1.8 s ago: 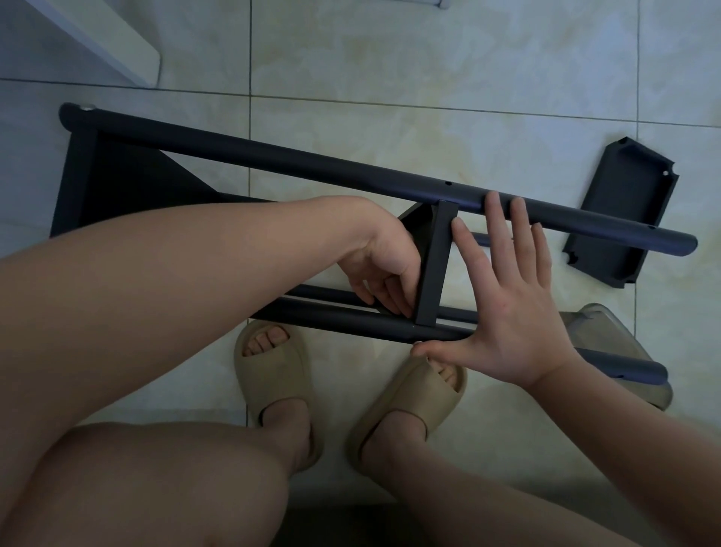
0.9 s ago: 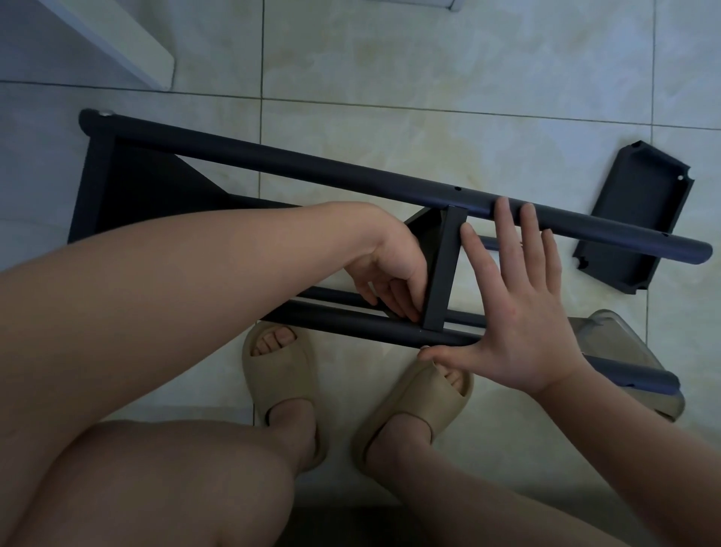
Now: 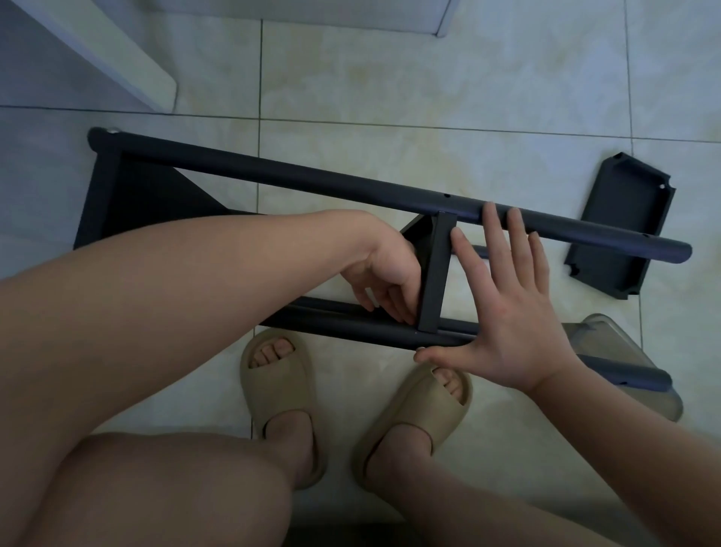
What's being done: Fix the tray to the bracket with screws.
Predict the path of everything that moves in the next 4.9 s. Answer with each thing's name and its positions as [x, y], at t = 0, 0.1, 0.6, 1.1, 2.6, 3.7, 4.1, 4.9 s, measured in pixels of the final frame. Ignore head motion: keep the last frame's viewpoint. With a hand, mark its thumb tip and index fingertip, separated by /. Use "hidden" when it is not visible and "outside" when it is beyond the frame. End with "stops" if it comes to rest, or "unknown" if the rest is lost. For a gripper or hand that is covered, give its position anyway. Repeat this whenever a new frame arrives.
black metal rack with shelves: [431, 267] [431, 268] [431, 268] [430, 269] [431, 269] [432, 269] [431, 270] [421, 299]
left hand: [410, 317]/[419, 321] [409, 316]/[420, 318] [411, 320]/[420, 324] [409, 321]/[426, 318] [408, 319]/[423, 311] [409, 314]/[424, 314] [414, 309]/[422, 310] [361, 320]/[364, 303]
right hand: [409, 343]/[456, 229] [410, 344]/[456, 229] [409, 345]/[456, 231] [411, 346]/[455, 228] [410, 345]/[453, 229] [412, 347]/[453, 220] [412, 346]/[453, 217] [470, 339]/[461, 313]

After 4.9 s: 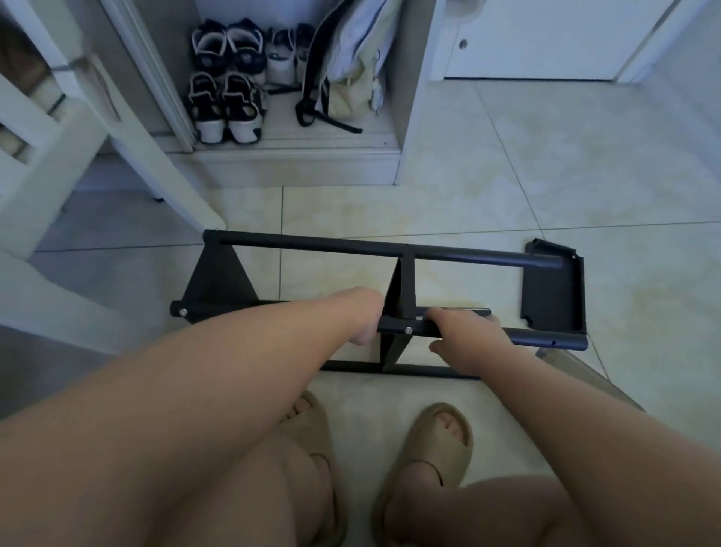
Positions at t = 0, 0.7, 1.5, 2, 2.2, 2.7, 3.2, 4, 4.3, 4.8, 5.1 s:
black metal rack with shelves: [397, 305] [391, 278] [377, 277] [378, 270] stops
left hand: [363, 330]/[363, 324] [356, 225]/[370, 211] [354, 226]/[357, 209] [388, 300]/[377, 315] [386, 300]/[375, 314] [388, 290]/[372, 290] [508, 349]/[496, 335] [523, 391]/[528, 393] [529, 397]/[524, 375] [434, 303]/[436, 299] [379, 289]/[376, 294]
right hand: [436, 337]/[428, 324] [430, 236]/[424, 214] [388, 228]/[394, 207] [407, 321]/[405, 311] [409, 314]/[407, 310] [434, 314]/[430, 300] [569, 391]/[566, 371] [549, 419]/[548, 413] [573, 401]/[575, 403] [494, 331]/[484, 331] [415, 315]/[411, 310]

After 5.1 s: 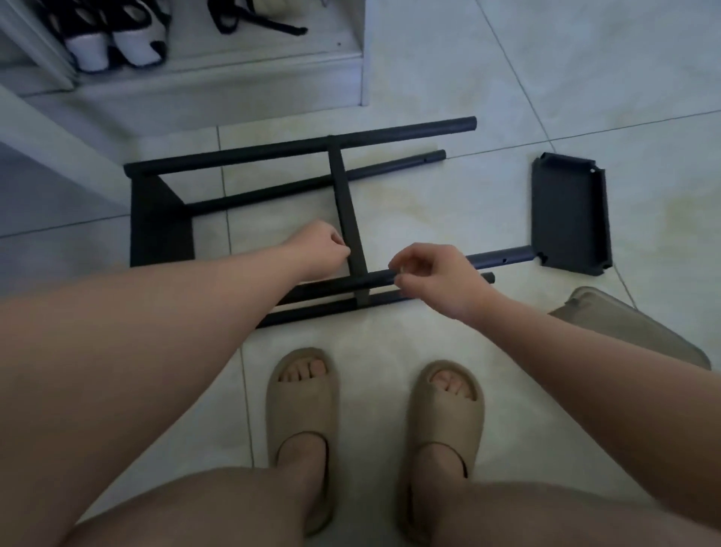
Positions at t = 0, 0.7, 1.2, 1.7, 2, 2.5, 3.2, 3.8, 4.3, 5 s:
left hand: [348, 247]/[346, 255] [362, 264]/[356, 281] [367, 261]/[361, 281] [364, 259]/[362, 279] [364, 260]/[361, 280] [362, 259]/[360, 281] [360, 246]/[350, 272] [504, 298]/[496, 294] [562, 341]/[558, 343] [555, 343]/[552, 341]
right hand: [399, 279]/[392, 273] [385, 286]/[387, 283] [378, 303]/[382, 298] [369, 297]/[372, 295] [368, 296]/[372, 297] [366, 293]/[370, 292] [362, 284]/[376, 279] [538, 317]/[542, 287] [605, 356]/[594, 340] [597, 353]/[590, 349]

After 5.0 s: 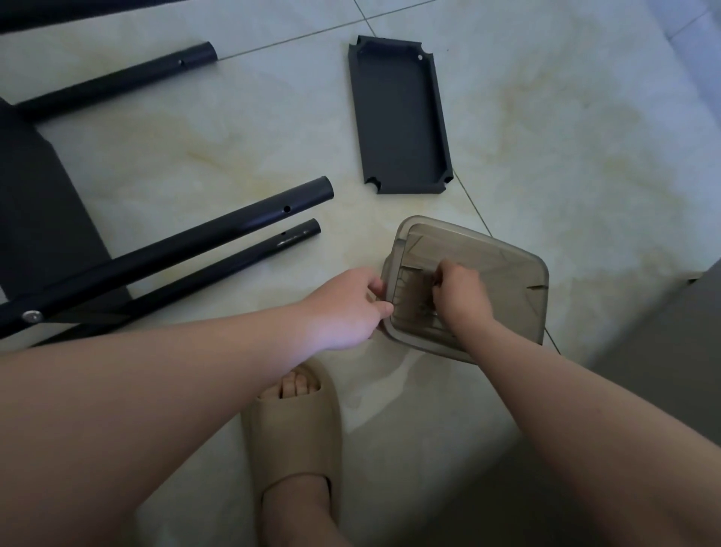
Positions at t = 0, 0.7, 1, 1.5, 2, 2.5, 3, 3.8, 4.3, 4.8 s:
black metal rack with shelves: [39, 214] [39, 214] [39, 214] [39, 214] [33, 196] [86, 235] [83, 231] [96, 234] [88, 235] [100, 232]
silver screw: [32, 317] [32, 317] [32, 317] [32, 317] [31, 347] hidden hidden hidden hidden hidden
small silver nut: hidden [431, 260] [263, 240] hidden hidden hidden hidden hidden hidden hidden
left hand: [390, 301]/[386, 299] [351, 259]/[351, 275] [230, 184]/[276, 232] outside [19, 250]/[37, 296] [63, 315]/[70, 355] [54, 347]/[39, 363] [51, 312]/[71, 318] [73, 324]/[77, 325] [87, 343]/[88, 343]
right hand: [449, 286]/[443, 283] [432, 265]/[433, 257] [268, 251]/[267, 236] [30, 267]/[24, 237] [12, 343]/[65, 311] [44, 402]/[89, 282] [58, 392]/[44, 260] [61, 393]/[43, 261] stops

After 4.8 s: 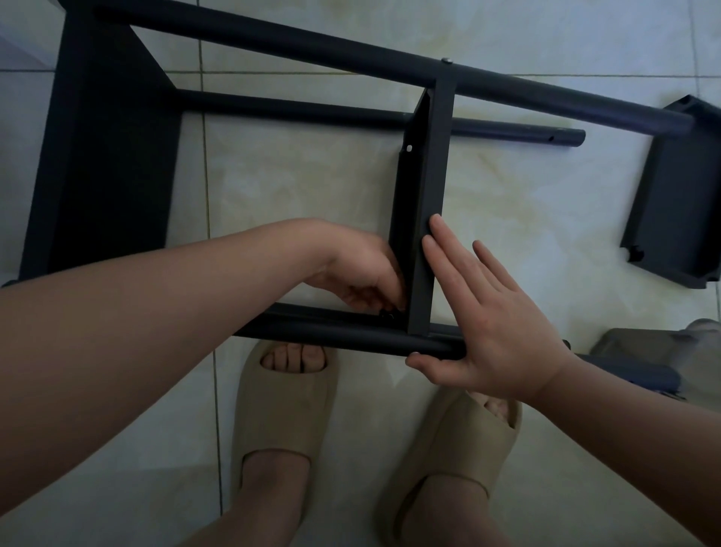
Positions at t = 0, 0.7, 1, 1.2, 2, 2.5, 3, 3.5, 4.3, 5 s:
left hand: [398, 305]/[406, 308] [400, 319]/[409, 317] stops

